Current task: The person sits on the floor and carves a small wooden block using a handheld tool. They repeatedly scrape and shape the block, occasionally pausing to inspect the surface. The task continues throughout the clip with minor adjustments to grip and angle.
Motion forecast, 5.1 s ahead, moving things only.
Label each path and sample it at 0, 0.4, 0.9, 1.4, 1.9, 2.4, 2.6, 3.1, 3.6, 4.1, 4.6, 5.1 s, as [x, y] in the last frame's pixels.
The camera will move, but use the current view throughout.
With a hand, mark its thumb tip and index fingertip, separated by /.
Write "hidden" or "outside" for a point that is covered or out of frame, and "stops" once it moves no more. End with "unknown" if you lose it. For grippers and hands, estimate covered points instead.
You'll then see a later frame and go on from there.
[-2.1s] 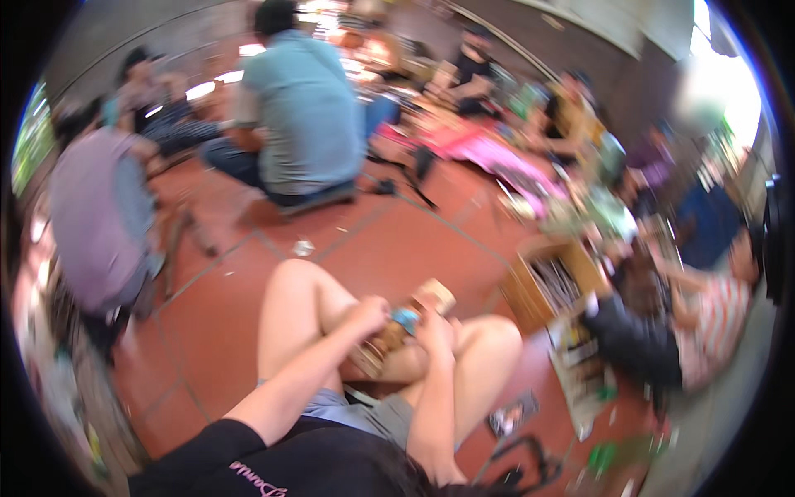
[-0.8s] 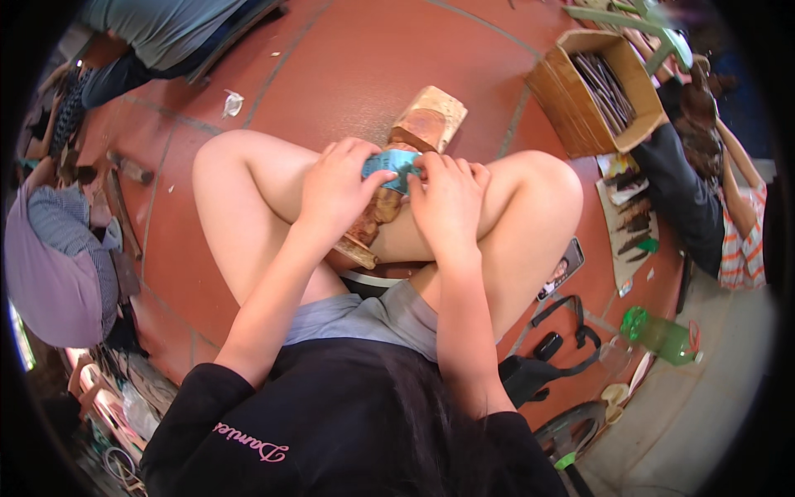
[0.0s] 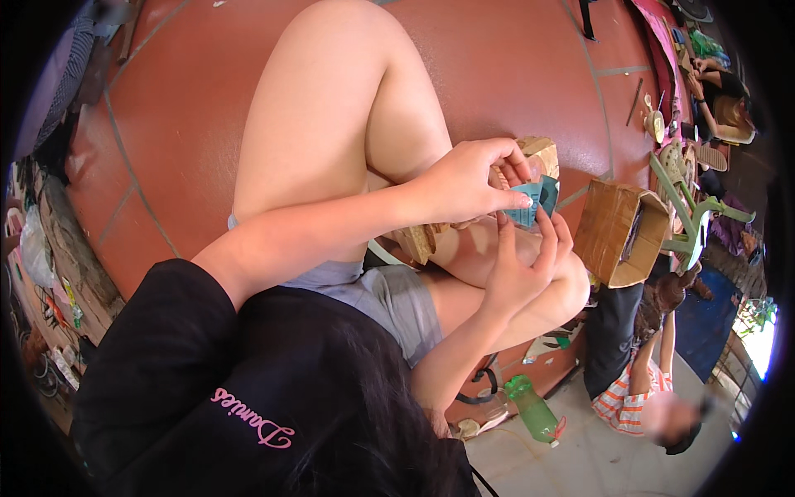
small blue-grey sandpaper piece: [529, 201] [522, 181] [514, 186] [525, 190] [534, 207] [530, 205] [529, 204] [548, 212] [544, 204] [543, 220] [506, 190] [516, 191]
left hand: [525, 203]/[519, 181] [516, 181]/[510, 162] [522, 166]/[519, 158] [524, 184]/[528, 162] [523, 209]/[536, 185] [523, 193]/[524, 186] [523, 191]/[523, 185] [528, 210]/[532, 199] [525, 213]/[535, 180] [519, 220]/[523, 199] [505, 169]/[504, 149] [501, 190]/[499, 162]
right hand: [499, 218]/[537, 208] [502, 209]/[537, 194] [493, 219]/[506, 213] [509, 220]/[527, 210] [532, 229]/[536, 221] [524, 221]/[537, 209] [524, 224]/[527, 216] [533, 234]/[549, 213] [529, 235]/[546, 217] [533, 232]/[538, 221] [505, 208]/[511, 201] [521, 209]/[530, 202]

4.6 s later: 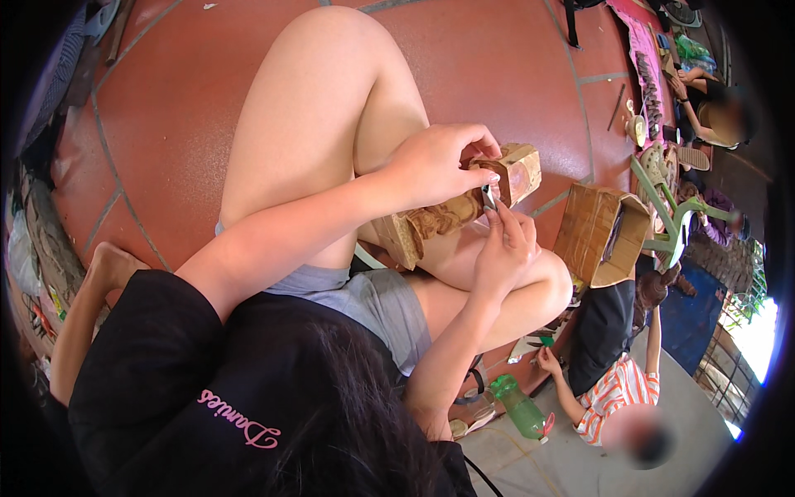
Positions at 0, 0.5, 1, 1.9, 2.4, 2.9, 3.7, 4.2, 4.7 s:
small blue-grey sandpaper piece: [489, 196] [500, 197] [512, 196] [507, 205] [513, 208] [519, 213] [505, 201] [512, 210] [483, 184]
left hand: [490, 177]/[489, 157] [485, 196]/[483, 169] [507, 199]/[518, 174] [503, 201]/[518, 176] [505, 211]/[514, 185] [506, 216]/[519, 194] [504, 198]/[505, 189] [498, 226]/[504, 204] [473, 194]/[483, 168]
right hand: [489, 213]/[494, 207] [504, 214]/[513, 207] [520, 218]/[525, 208] [499, 219]/[505, 206] [510, 222]/[517, 218] [506, 220]/[525, 210] [511, 221]/[518, 210] [508, 224]/[511, 221] [492, 211]/[527, 206]

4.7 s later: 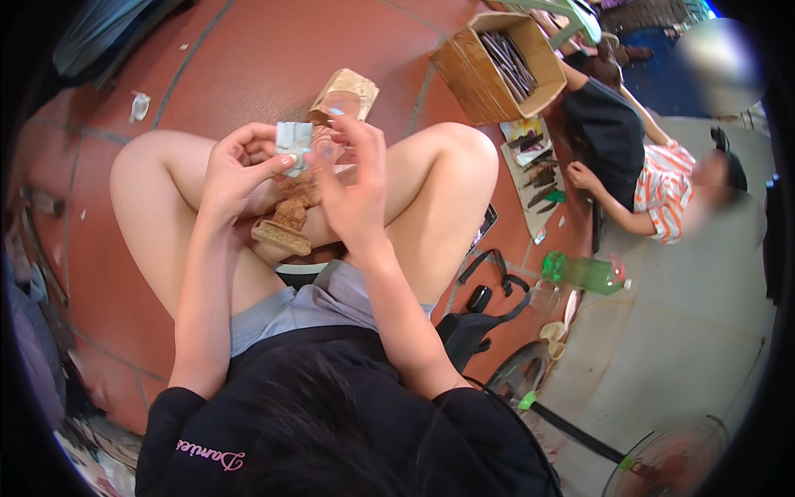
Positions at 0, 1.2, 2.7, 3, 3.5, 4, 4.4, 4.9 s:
small blue-grey sandpaper piece: [294, 144] [286, 126] [299, 148] [301, 149] [298, 141] [328, 144] [315, 148] [312, 151]
left hand: [291, 160]/[286, 133] [272, 136]/[274, 128] [288, 160]/[283, 155] [288, 160]/[285, 155] [291, 147]/[287, 141] [296, 138]/[293, 120] [287, 133]/[283, 122] [294, 145]/[293, 128]
right hand: [310, 156]/[329, 123] [302, 158]/[314, 136] [320, 148]/[327, 143] [321, 146]/[328, 140] [314, 151]/[323, 142] [337, 147]/[338, 140] [338, 165]/[328, 154] [321, 152]/[318, 139]

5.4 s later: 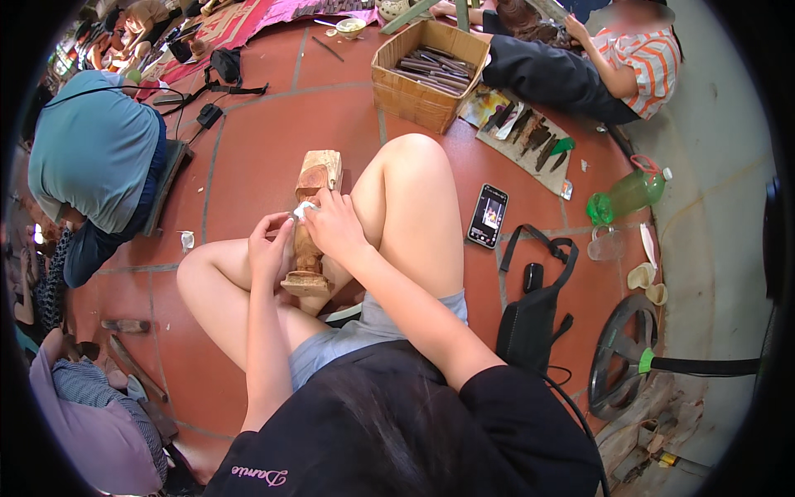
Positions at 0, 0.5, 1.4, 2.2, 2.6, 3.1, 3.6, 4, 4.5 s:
left hand: [290, 222]/[287, 215] [280, 221]/[278, 214] [281, 219]/[280, 213] [279, 220]/[279, 213] [280, 219]/[281, 213] [282, 221]/[282, 215] [194, 408]/[120, 343] unknown

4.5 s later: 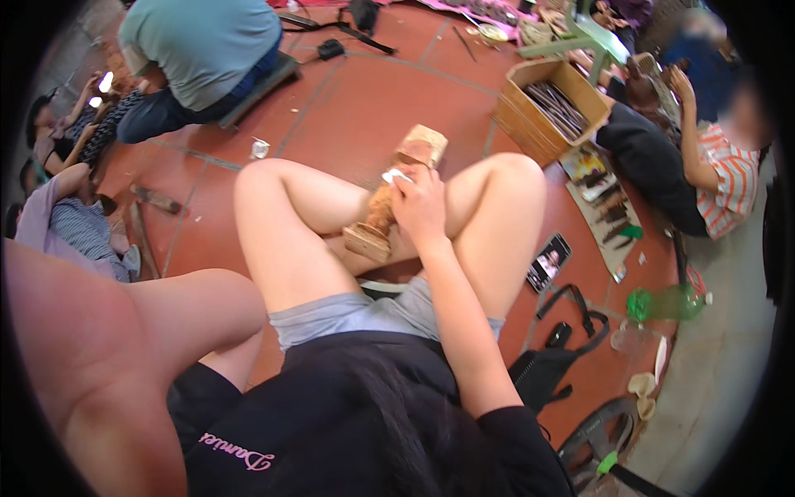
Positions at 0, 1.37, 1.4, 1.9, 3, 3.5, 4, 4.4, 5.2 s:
small blue-grey sandpaper piece: [395, 176] [397, 177] [397, 178] [393, 180] [392, 186] [401, 186] stops
left hand: outside outside outside outside [332, 179]/[351, 180] [336, 180]/[357, 179] [169, 207]/[252, 106] [126, 256]/[174, 134] unknown

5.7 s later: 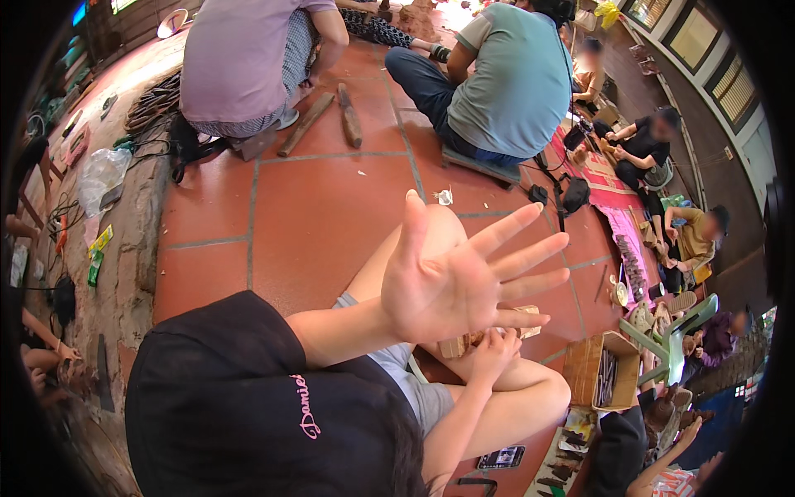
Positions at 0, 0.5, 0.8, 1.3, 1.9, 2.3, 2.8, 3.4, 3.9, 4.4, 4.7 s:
small blue-grey sandpaper piece: [499, 331] [496, 327] [494, 325] [486, 321] [498, 324] [496, 323] [489, 323] [494, 330] [498, 332] [505, 328] [495, 321]

